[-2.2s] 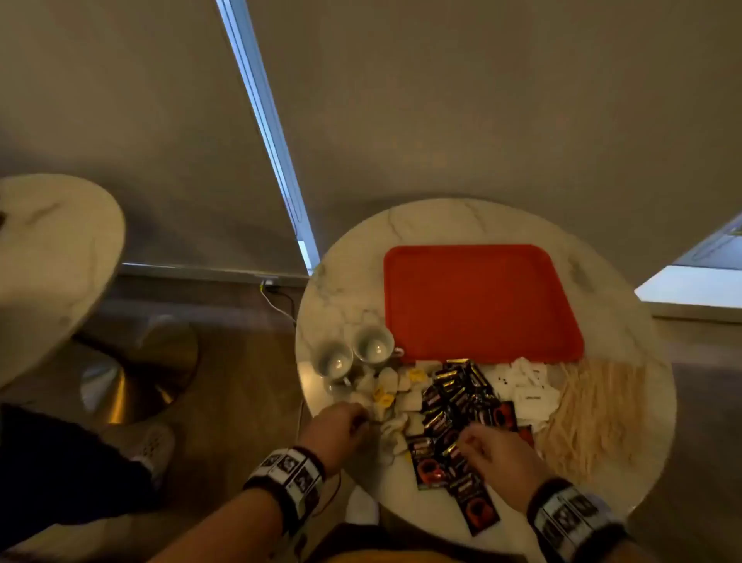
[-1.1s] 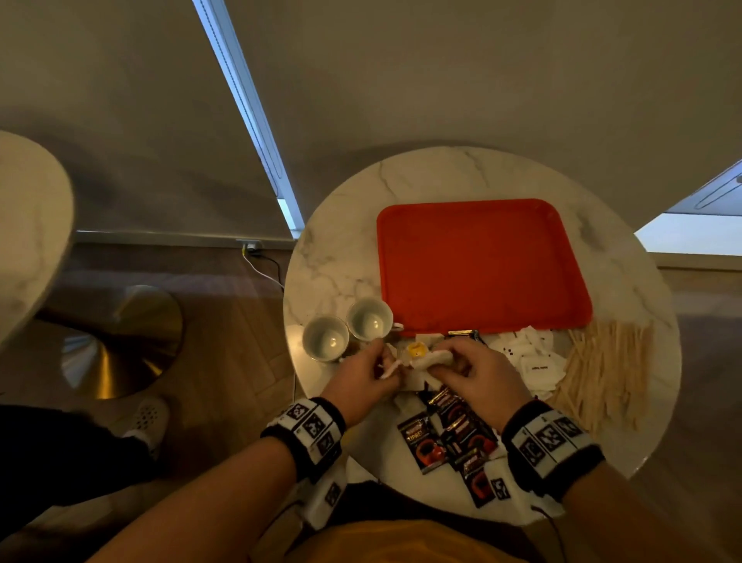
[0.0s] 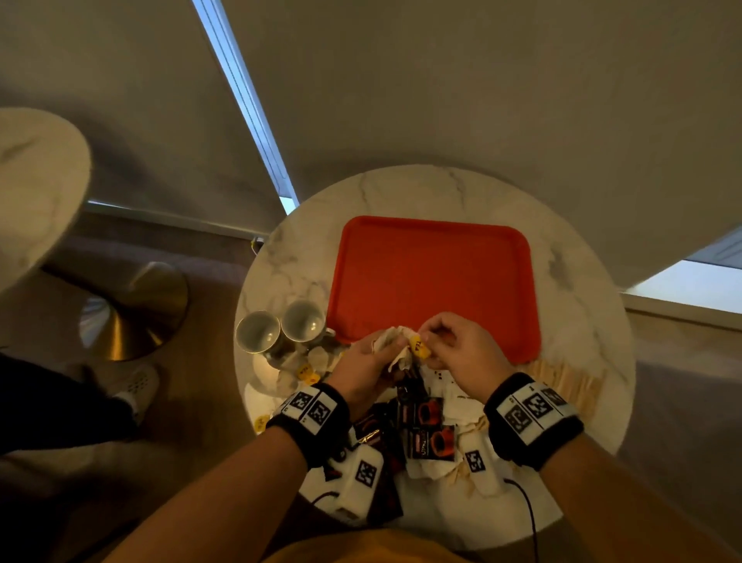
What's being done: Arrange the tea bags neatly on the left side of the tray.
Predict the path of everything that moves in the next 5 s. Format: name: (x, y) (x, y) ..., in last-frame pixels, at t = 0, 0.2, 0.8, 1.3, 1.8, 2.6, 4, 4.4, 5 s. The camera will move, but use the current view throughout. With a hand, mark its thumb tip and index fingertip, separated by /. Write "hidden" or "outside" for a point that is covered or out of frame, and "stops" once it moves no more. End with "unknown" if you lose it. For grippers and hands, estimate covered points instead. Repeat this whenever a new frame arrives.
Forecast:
tea bag with yellow tag: (417, 347) (422, 320) (394, 284) (374, 266) (365, 252) (359, 228) stops
tea bag with yellow tag: hidden hidden (385, 306) (361, 299) (365, 281) (368, 270) (430, 248) (412, 246) (365, 254)
tea bag with yellow tag: (387, 339) (374, 323) (370, 290) (346, 290) (348, 276) (350, 268) (401, 248) (384, 251) (338, 250)
left hand: (406, 340)/(415, 342) (389, 322)/(399, 320) (388, 287)/(388, 298) (359, 283)/(360, 290) (359, 269)/(365, 270) (362, 263)/(362, 255) (423, 243)/(416, 258) (406, 242)/(404, 253) (346, 242)/(355, 246)
right hand: (424, 332)/(419, 336) (435, 305)/(425, 307) (398, 282)/(396, 281) (383, 265)/(381, 260) (366, 276)/(362, 258) (377, 237)/(371, 243) (431, 247)/(428, 238) (417, 237)/(411, 236) (368, 259)/(372, 249)

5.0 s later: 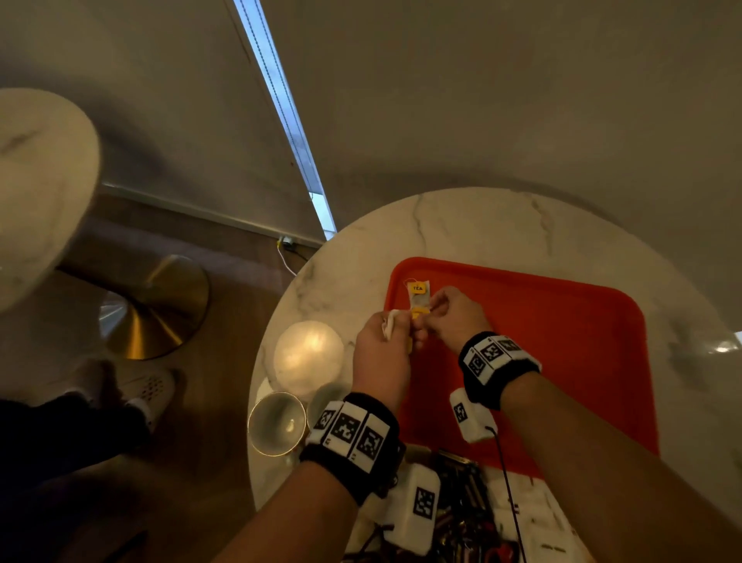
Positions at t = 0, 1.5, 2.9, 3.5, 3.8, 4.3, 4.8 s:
tea bag with yellow tag: (420, 315) (406, 295) stops
tea bag with yellow tag: hidden (416, 334) (472, 326) (496, 318) (467, 296) (452, 289) (486, 333)
tea bag with yellow tag: hidden hidden (437, 353) (462, 341) (442, 344) (436, 360) (434, 362)
tea bag with yellow tag: (390, 324) hidden (390, 300) (446, 316) (426, 308) (398, 296) (440, 314)
left hand: (401, 314)/(413, 320) (387, 313)/(406, 309) (378, 296)/(401, 295) (474, 305)/(475, 318) (451, 292)/(461, 287) (418, 281)/(431, 280) (465, 304)/(473, 318)
right hand: (422, 320)/(428, 307) (409, 337)/(417, 331) (470, 329)/(485, 327) (495, 292)/(486, 301) (501, 289)/(497, 299) (483, 323)/(478, 316) (501, 300)/(501, 298)

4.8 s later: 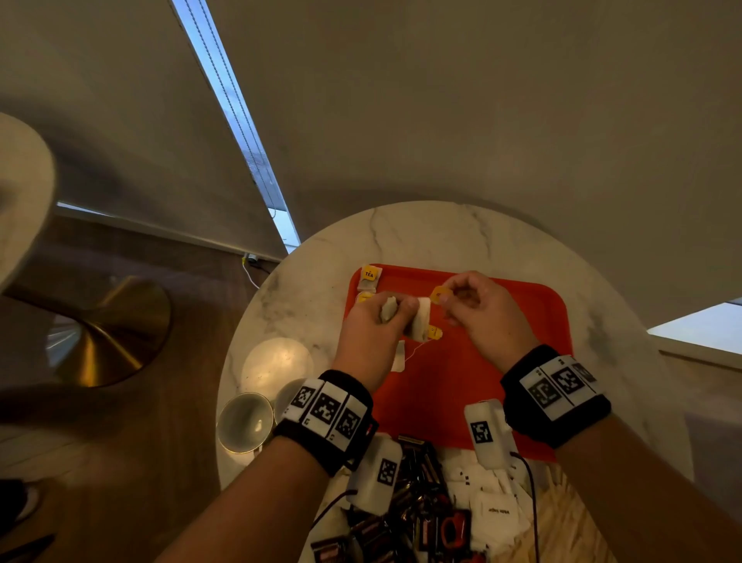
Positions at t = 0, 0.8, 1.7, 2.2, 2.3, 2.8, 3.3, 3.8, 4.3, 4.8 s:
tea bag with yellow tag: (420, 316) (411, 308) (362, 320) (362, 320) (361, 319) (361, 312) (359, 303) stops
tea bag with yellow tag: (398, 356) (398, 356) (398, 356) (398, 356) (398, 356) (398, 356) (398, 356) (398, 356) (392, 353) (410, 298)
tea bag with yellow tag: (388, 308) (376, 308) (348, 312) (334, 313) (335, 312) (333, 310) (336, 314) (351, 317) (360, 321) (392, 325)
left hand: (409, 298)/(417, 309) (402, 296)/(407, 300) (324, 304)/(336, 296) (329, 308)/(342, 302) (330, 308)/(342, 301) (328, 306)/(342, 300) (330, 309)/(344, 302) (348, 313)/(357, 302) (382, 307)/(376, 322) (421, 322)/(403, 297)
right hand: (439, 294)/(440, 292) (416, 310)/(419, 296) (373, 320)/(371, 314) (374, 313)/(380, 306) (368, 310)/(376, 306) (369, 302)/(375, 298) (366, 298)/(372, 297) (409, 331)/(411, 323) (416, 345)/(411, 348) (427, 294)/(426, 294)

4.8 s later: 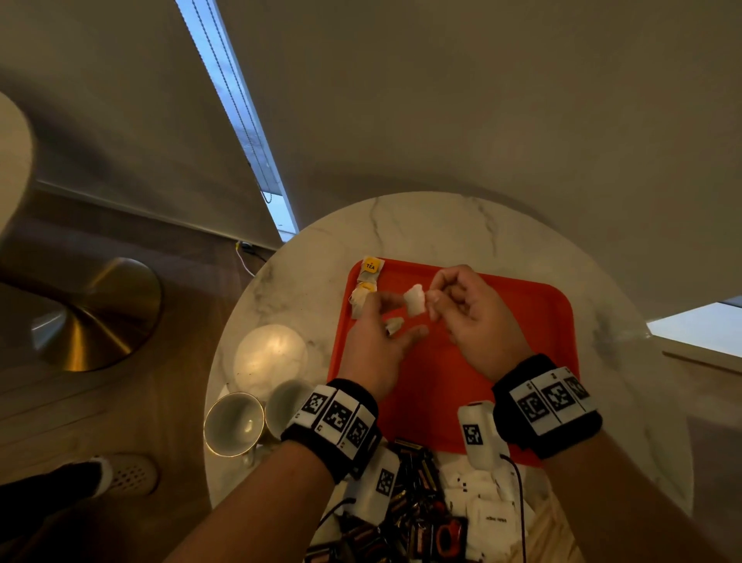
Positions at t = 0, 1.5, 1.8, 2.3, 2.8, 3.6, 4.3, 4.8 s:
tea bag with yellow tag: (414, 300) (411, 316) (422, 320) (411, 324) (354, 327) stops
tea bag with yellow tag: (393, 326) (388, 308) (396, 310) (381, 322) (306, 312) (346, 320) (380, 327) (352, 347)
left hand: (424, 325)/(405, 297) (407, 291)/(425, 305) (421, 295)/(429, 297) (406, 309)/(414, 315) (317, 292)/(330, 294) (332, 312)/(353, 304) (385, 342)/(379, 338) (378, 421)/(381, 433)
right hand: (433, 295)/(432, 296) (435, 319)/(429, 304) (431, 316)/(433, 303) (416, 319)/(418, 315) (363, 318)/(365, 317) (378, 291)/(371, 296) (394, 321)/(389, 317) (350, 338)/(359, 332)

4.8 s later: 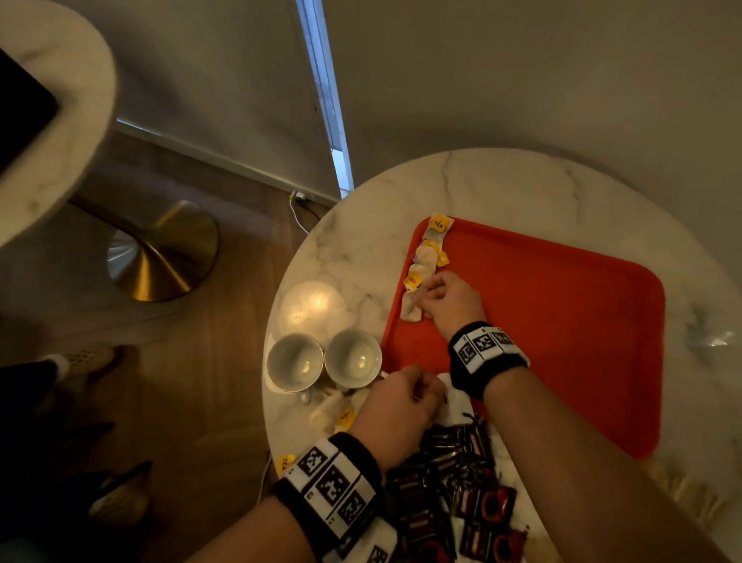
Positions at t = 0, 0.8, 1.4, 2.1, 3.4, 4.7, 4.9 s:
tea bag with yellow tag: hidden hidden hidden (430, 392) (453, 343) (405, 318) (406, 320)
tea bag with yellow tag: hidden hidden hidden hidden (430, 364) (376, 358) (373, 358)
bunch of tea bags: (336, 412) (350, 413) (357, 416) (402, 395) (412, 351) (369, 312) (364, 311)
left hand: (440, 380)/(441, 393) (346, 422)/(326, 401) (355, 423)/(354, 412) (405, 388)/(416, 382) (400, 311)/(422, 317) (372, 285)/(379, 292) (368, 289)/(374, 296)
right hand: (411, 295)/(421, 290) (358, 427)/(374, 393) (376, 401)/(377, 396) (430, 401)/(425, 386) (472, 346)/(466, 327) (406, 311)/(412, 298) (409, 308)/(422, 297)

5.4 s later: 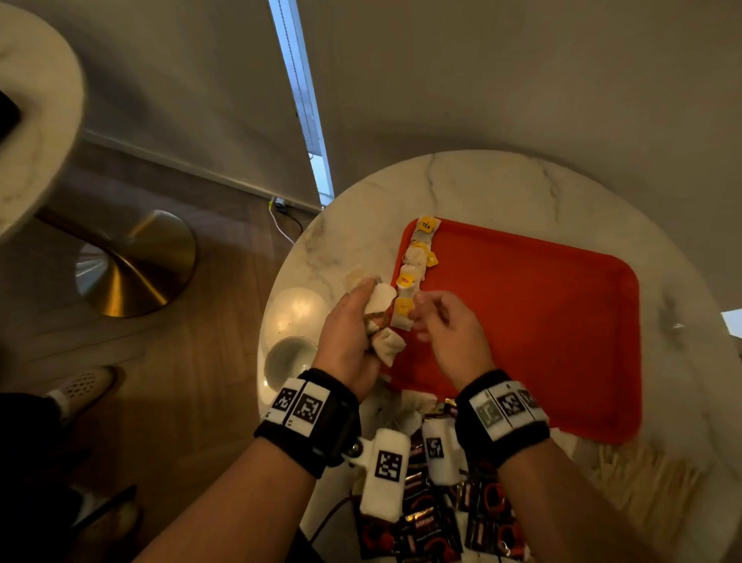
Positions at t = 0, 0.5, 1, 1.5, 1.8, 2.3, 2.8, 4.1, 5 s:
tea bag with yellow tag: (387, 345) (472, 333) (477, 331) (490, 325) (483, 347) (471, 381) (499, 359) (485, 314) (482, 326)
bunch of tea bags: (377, 304) (402, 314) (438, 330) (409, 317) (443, 322) (432, 310) (477, 336) (450, 320) (457, 343)
left hand: (375, 279)/(386, 285) (401, 285)/(414, 295) (445, 305)/(456, 309) (409, 283)/(430, 286) (452, 286)/(457, 292) (435, 269)/(460, 281) (505, 334)/(519, 307) (469, 306)/(464, 299) (481, 322)/(483, 329)
right hand: (413, 294)/(415, 298) (480, 334)/(477, 316) (464, 351)/(468, 316) (559, 301)/(534, 305) (483, 334)/(480, 301) (492, 344)/(480, 347) (558, 305)/(541, 298) (512, 349)/(509, 345) (497, 336)/(501, 324)

